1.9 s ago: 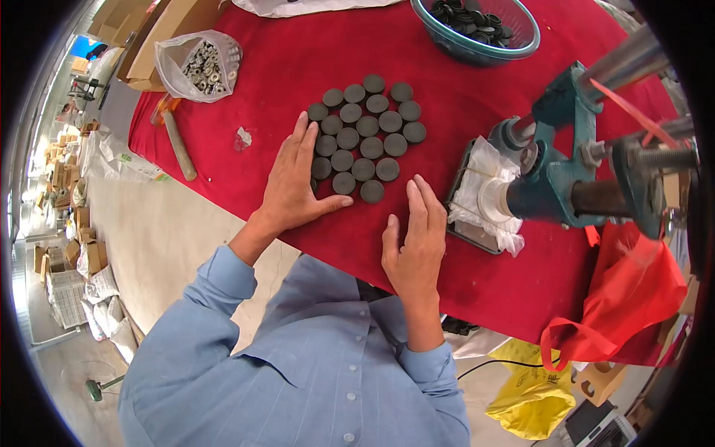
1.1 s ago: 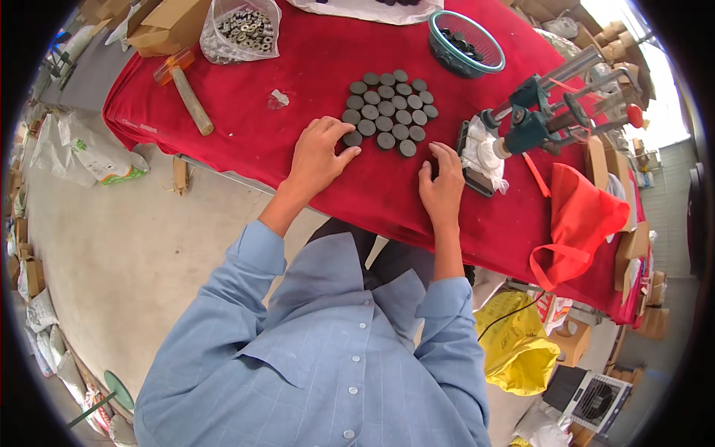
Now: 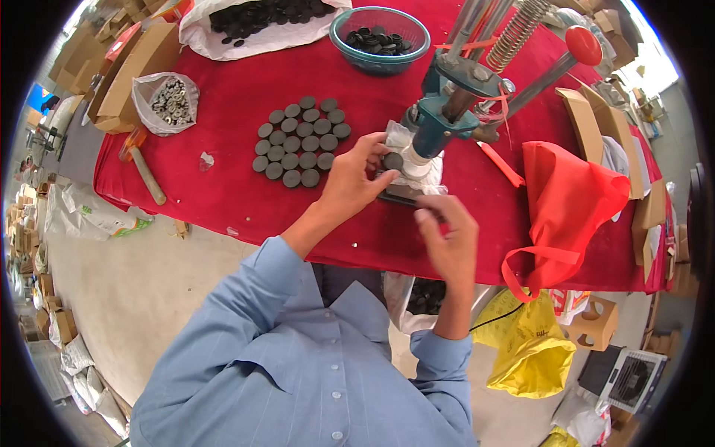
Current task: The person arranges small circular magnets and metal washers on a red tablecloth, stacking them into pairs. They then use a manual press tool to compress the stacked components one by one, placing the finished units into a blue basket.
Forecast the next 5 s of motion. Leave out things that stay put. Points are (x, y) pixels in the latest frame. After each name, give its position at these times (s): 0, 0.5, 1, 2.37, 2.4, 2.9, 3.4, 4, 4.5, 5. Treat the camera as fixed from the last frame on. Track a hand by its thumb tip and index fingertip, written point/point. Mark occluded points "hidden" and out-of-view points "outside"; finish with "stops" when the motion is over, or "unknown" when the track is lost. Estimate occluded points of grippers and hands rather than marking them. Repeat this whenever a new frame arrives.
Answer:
press lever with red ball knob: (583, 46) (584, 47) (529, 266) (590, 183) (585, 194) (492, 285) (595, 156) (489, 284) (596, 150) (486, 286)
dark round magnet: (392, 162) (406, 165) hidden (482, 208) stops
dark round magnet: (309, 178) (309, 178) (309, 178) (401, 162) (402, 162) hidden hidden hidden hidden hidden
dark round magnet: (342, 131) (342, 131) (342, 131) (342, 131) (342, 131) (340, 138) (404, 161) hidden hidden hidden
dark round magnet: (325, 161) (325, 161) (325, 161) (325, 161) (325, 161) (325, 161) (325, 161) (317, 178) (402, 162) hidden
dark round magnet: (328, 142) (328, 142) (328, 142) (328, 142) (328, 142) (328, 142) (328, 142) (328, 142) (328, 142) (359, 148)
left hand: (394, 174)/(385, 133) (412, 174)/(403, 135) (396, 178)/(388, 149) (414, 172)/(403, 134) (413, 172)/(403, 135) (346, 150)/(346, 128) (418, 175)/(405, 130) (329, 196)/(329, 175) (411, 171)/(400, 138) (345, 170)/(343, 151)
right hand: (421, 213)/(422, 201) (608, 59)/(576, 32) (541, 296)/(523, 246) (616, 172)/(568, 144) (615, 188)/(566, 157) (496, 303)/(480, 262) (616, 125)/(561, 122) (494, 303)/(472, 264) (613, 125)/(561, 123) (495, 304)/(478, 263)

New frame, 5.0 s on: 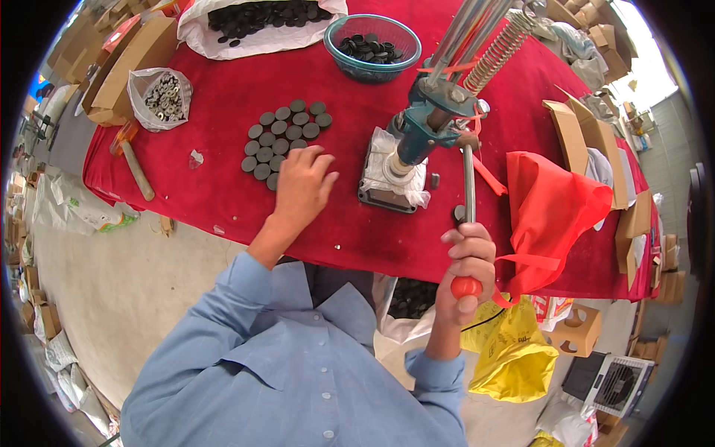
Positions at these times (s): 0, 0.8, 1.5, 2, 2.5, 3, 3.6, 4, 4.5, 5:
press lever with red ball knob: (466, 287) (574, 151) (499, 274) (571, 147) (468, 286) (567, 163) (545, 229) (479, 283) (494, 278) (518, 260)
dark round magnet: (347, 152) (394, 166) hidden hidden hidden hidden hidden hidden hidden hidden
dark round magnet: (273, 181) (273, 181) (274, 187) (391, 169) hidden hidden hidden hidden hidden hidden
dark round magnet: (261, 172) (261, 172) (261, 172) (261, 172) (258, 172) (304, 178) hidden hidden hidden hidden
dark round magnet: (295, 164) (295, 164) (295, 164) (295, 164) (295, 164) (295, 164) (295, 164) (290, 172) (369, 170) hidden
left hand: (332, 173)/(331, 155) (405, 175)/(398, 137) (289, 199)/(286, 181) (399, 180)/(393, 145) (284, 177)/(278, 157) (314, 187)/(309, 163) (377, 174)/(371, 148) (300, 188)/(303, 168) (376, 183)/(366, 141) (399, 175)/(392, 142)
right hand: (475, 305)/(459, 266) (591, 131)/(546, 132) (507, 294)/(474, 247) (591, 128)/(542, 139) (476, 307)/(450, 264) (592, 149)/(534, 148) (562, 240)/(512, 211) (485, 306)/(458, 259) (505, 301)/(472, 252) (526, 281)/(490, 240)

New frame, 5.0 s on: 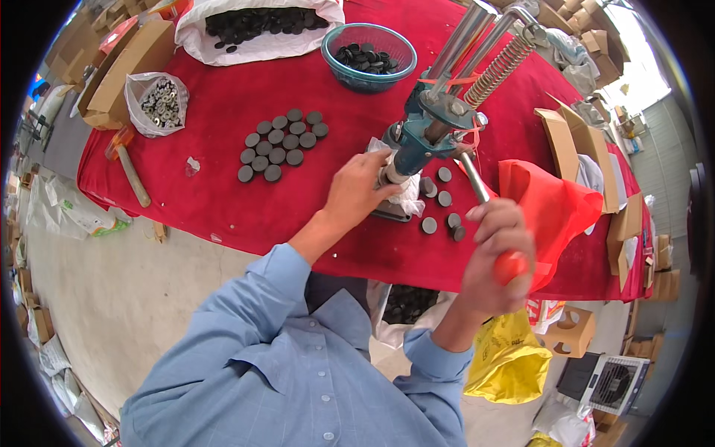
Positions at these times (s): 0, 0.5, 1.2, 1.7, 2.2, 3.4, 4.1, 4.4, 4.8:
press lever with red ball knob: (509, 266) (498, 276) (527, 250) (464, 291) (464, 291) (464, 290) (460, 294) (473, 288) (547, 201)
dark round magnet: (273, 173) (265, 178) (385, 177) hidden hidden hidden hidden hidden hidden
dark round magnet: (294, 156) (294, 156) (294, 156) (294, 156) (294, 156) (361, 184) hidden hidden hidden
dark round magnet: (307, 140) (307, 140) (307, 140) (307, 140) (307, 140) (307, 140) (326, 154) (333, 160) (343, 168)
left hand: (393, 184)/(386, 152) (278, 192)/(277, 174) (391, 185)/(384, 151) (283, 155)/(264, 131) (334, 193)/(326, 163) (360, 197)/(356, 170) (353, 169)/(359, 158) (342, 172)/(356, 162) (334, 178)/(345, 161)
right hand: (518, 286)/(483, 247) (508, 290)/(473, 250) (542, 267)/(495, 232) (464, 308)/(446, 274) (467, 308)/(446, 273) (469, 308)/(447, 267) (467, 316)/(442, 271) (479, 308)/(452, 264) (569, 203)/(510, 186)

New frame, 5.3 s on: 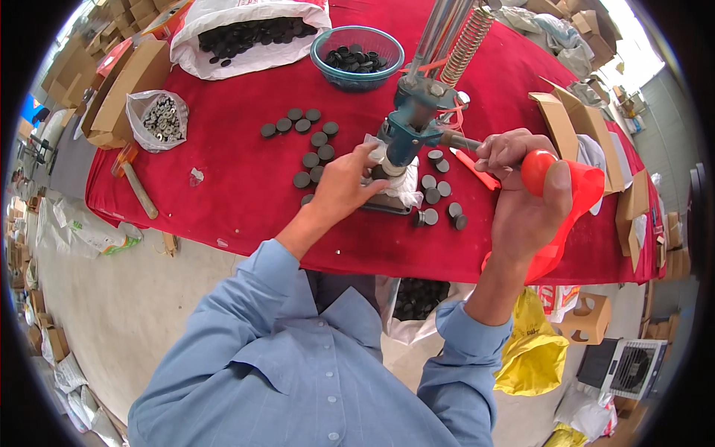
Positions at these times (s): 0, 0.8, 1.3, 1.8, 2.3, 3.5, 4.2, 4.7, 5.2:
press lever with red ball knob: (538, 172) (477, 268) (545, 146) (533, 198) (470, 273) (462, 278) (540, 175) (462, 276) (476, 267)
dark round magnet: hidden (344, 196) (348, 182) (381, 175) hidden hidden hidden hidden hidden
dark round magnet: hidden hidden hidden (324, 198) (324, 198) hidden (382, 172) hidden hidden
dark round magnet: (302, 180) (302, 180) (302, 180) (302, 180) (302, 180) (302, 180) (302, 180) (302, 181) (348, 178)
left hand: (383, 183)/(375, 142) (340, 209)/(343, 189) (355, 195)/(347, 167) (391, 182)/(380, 150) (309, 221)/(310, 199) (355, 196)/(350, 176) (396, 181)/(383, 142) (314, 185)/(308, 167) (357, 189)/(343, 159)
right hand: (562, 166)/(503, 159) (484, 284)/(455, 243) (565, 131)/(506, 130) (553, 201)/(498, 185) (471, 290)/(450, 253) (468, 290)/(447, 255) (557, 173)/(503, 165) (466, 293)/(447, 257) (482, 278)/(456, 244)

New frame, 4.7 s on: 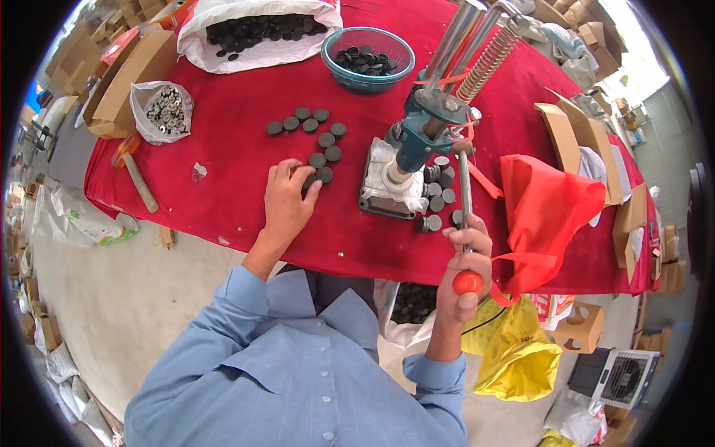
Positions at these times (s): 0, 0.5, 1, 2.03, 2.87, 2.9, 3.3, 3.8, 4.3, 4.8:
press lever with red ball knob: (467, 284) (481, 277) (518, 242) (555, 166) (514, 248) (523, 238) (551, 188) (466, 285) (547, 193) (480, 281)
dark round magnet: (308, 181) (356, 181) (388, 174) hidden hidden hidden hidden hidden hidden hidden
dark round magnet: (324, 175) (324, 175) (324, 175) (391, 174) hidden hidden hidden hidden hidden hidden
dark round magnet: (317, 161) (317, 161) (317, 161) (317, 161) (348, 172) (359, 174) (387, 176) hidden hidden hidden
dark round magnet: (332, 153) (332, 153) (332, 153) (332, 153) (332, 153) (332, 153) (332, 153) (333, 154) (385, 176) hidden
left hand: (319, 185)/(314, 168) (363, 192)/(351, 161) (395, 182)/(386, 153) (402, 185)/(396, 151) (345, 181)/(341, 155) (358, 184)/(353, 157) (397, 185)/(391, 153) (337, 165)/(338, 148) (387, 186)/(383, 153) (339, 150)/(335, 134)
right hand: (471, 301)/(452, 265) (488, 288)/(463, 253) (529, 257)/(486, 228) (577, 154)/(521, 157) (528, 260)/(485, 223) (538, 248)/(491, 214) (570, 184)/(514, 172) (471, 298)/(449, 263) (565, 190)/(511, 184) (493, 296)/(462, 257)

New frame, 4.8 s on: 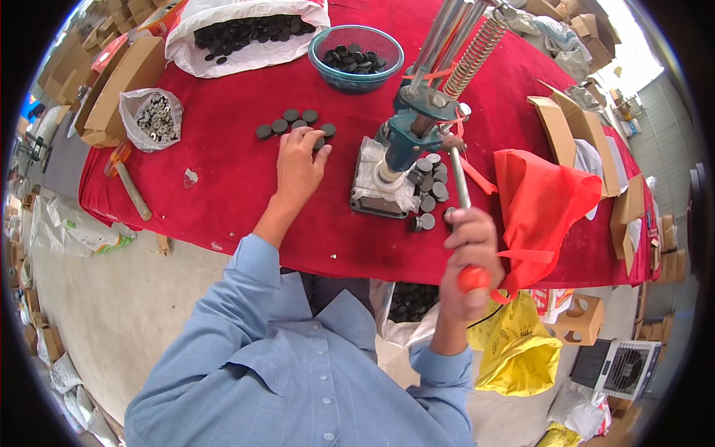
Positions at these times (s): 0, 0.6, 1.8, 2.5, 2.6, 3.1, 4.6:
press lever with red ball knob: (473, 279) (537, 195) (493, 259) (458, 284) (459, 282) (525, 215) (479, 271)
dark round magnet: (317, 142) (377, 176) hidden hidden hidden hidden hidden
dark round magnet: (327, 130) (327, 130) (364, 173) hidden hidden hidden hidden
dark round magnet: (309, 116) (309, 116) (309, 116) (335, 145) (340, 150) (358, 172) hidden
dark round magnet: (299, 125) (299, 125) (299, 125) (299, 125) (299, 125) (299, 125) (290, 154)
left hand: (328, 150)/(324, 134) (381, 186)/(375, 157) (368, 183)/(361, 153) (337, 130)/(333, 114) (316, 123)/(317, 109) (363, 178)/(358, 151) (300, 160)/(295, 140)
right hand: (485, 296)/(454, 255) (554, 193)/(498, 181) (508, 271)/(468, 238) (462, 305)/(437, 264) (463, 303)/(437, 261) (542, 219)/(487, 200) (486, 288)/(457, 246)

